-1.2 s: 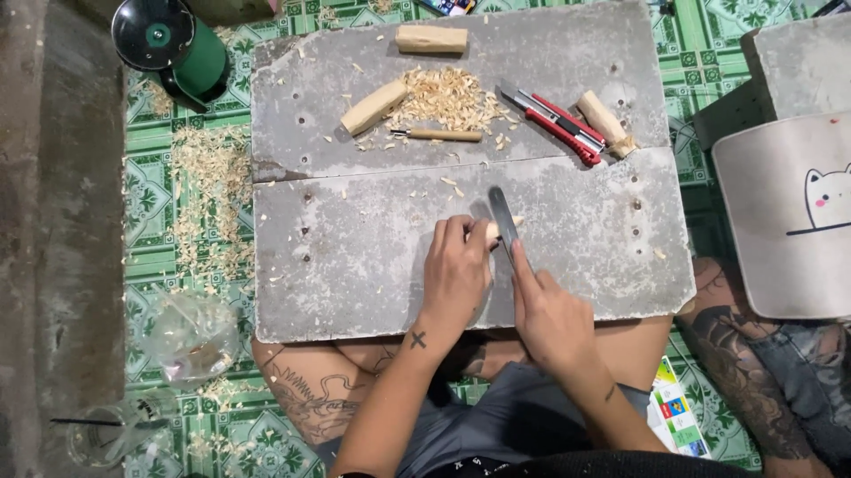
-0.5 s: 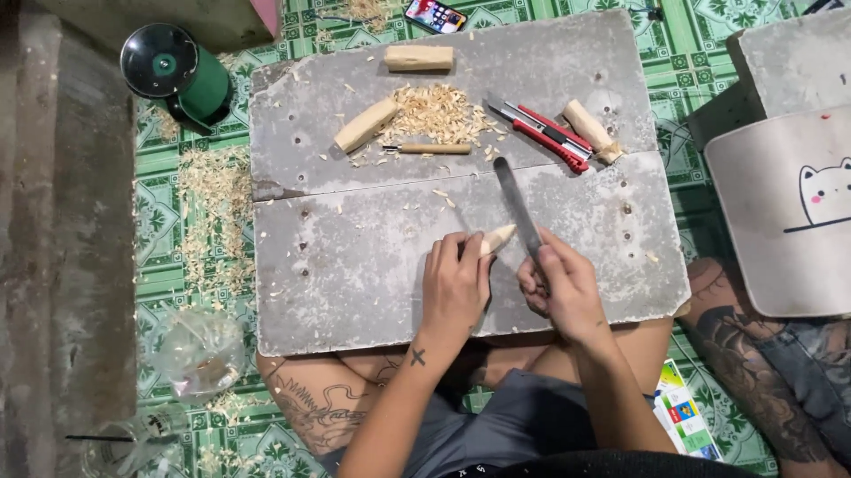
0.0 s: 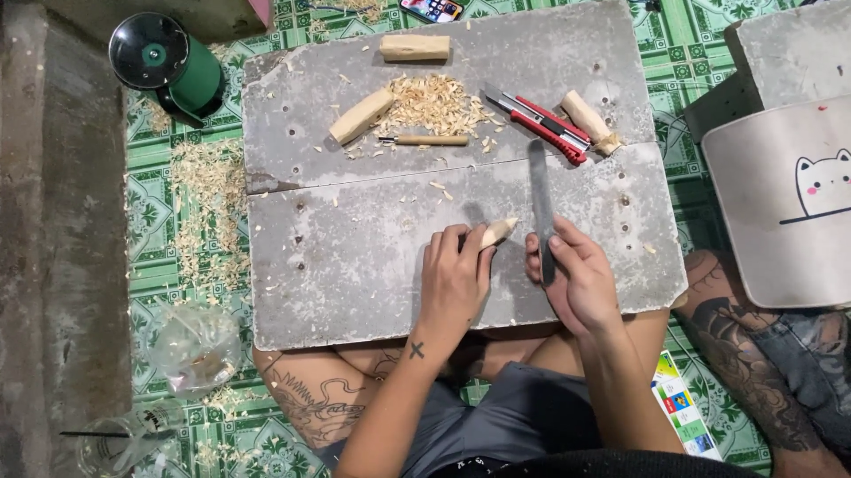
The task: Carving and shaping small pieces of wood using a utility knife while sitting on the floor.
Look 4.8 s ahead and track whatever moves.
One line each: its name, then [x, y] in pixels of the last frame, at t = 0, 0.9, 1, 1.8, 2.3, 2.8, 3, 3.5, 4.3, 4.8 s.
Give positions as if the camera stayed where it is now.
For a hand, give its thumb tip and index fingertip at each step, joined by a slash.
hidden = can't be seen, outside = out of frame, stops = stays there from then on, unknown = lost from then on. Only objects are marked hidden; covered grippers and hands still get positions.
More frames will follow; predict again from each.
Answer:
flat dark gray sanding file: [541, 210] [531, 282] [547, 278] [510, 246] [500, 233] [489, 215] [501, 243] [499, 233] [502, 231] [496, 242]
right hand: [552, 243]/[543, 217] [555, 275]/[529, 266] [554, 281]/[541, 260] [522, 278]/[511, 246] [511, 268]/[502, 232] [503, 254]/[494, 219] [509, 279]/[501, 241] [504, 272]/[499, 236] [511, 272]/[503, 235] [504, 283]/[495, 245]

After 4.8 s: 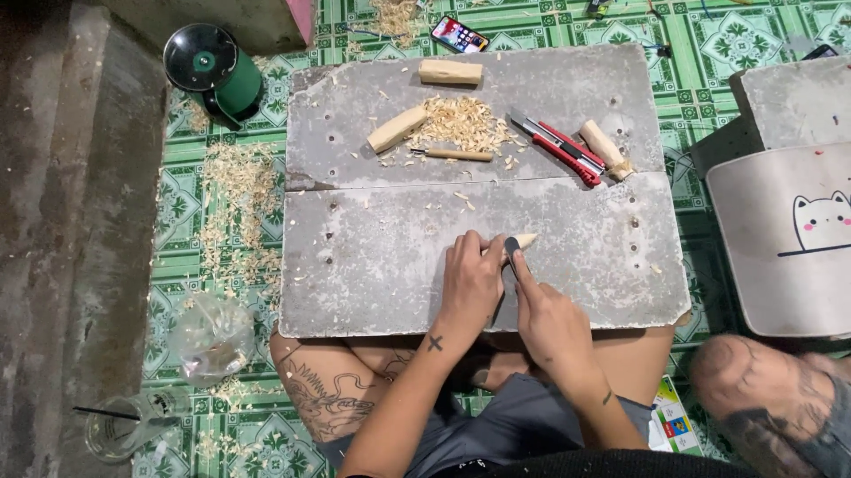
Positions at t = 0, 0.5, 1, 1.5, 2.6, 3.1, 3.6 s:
flat dark gray sanding file: [512, 250] [518, 240] [518, 226] [513, 230] [506, 228] [511, 235] [588, 279]
right hand: [517, 288]/[511, 253] [525, 273]/[521, 243] [526, 265]/[522, 234] [519, 272]/[515, 237] [515, 265]/[511, 232] [516, 276]/[514, 242] [586, 303]/[588, 264]

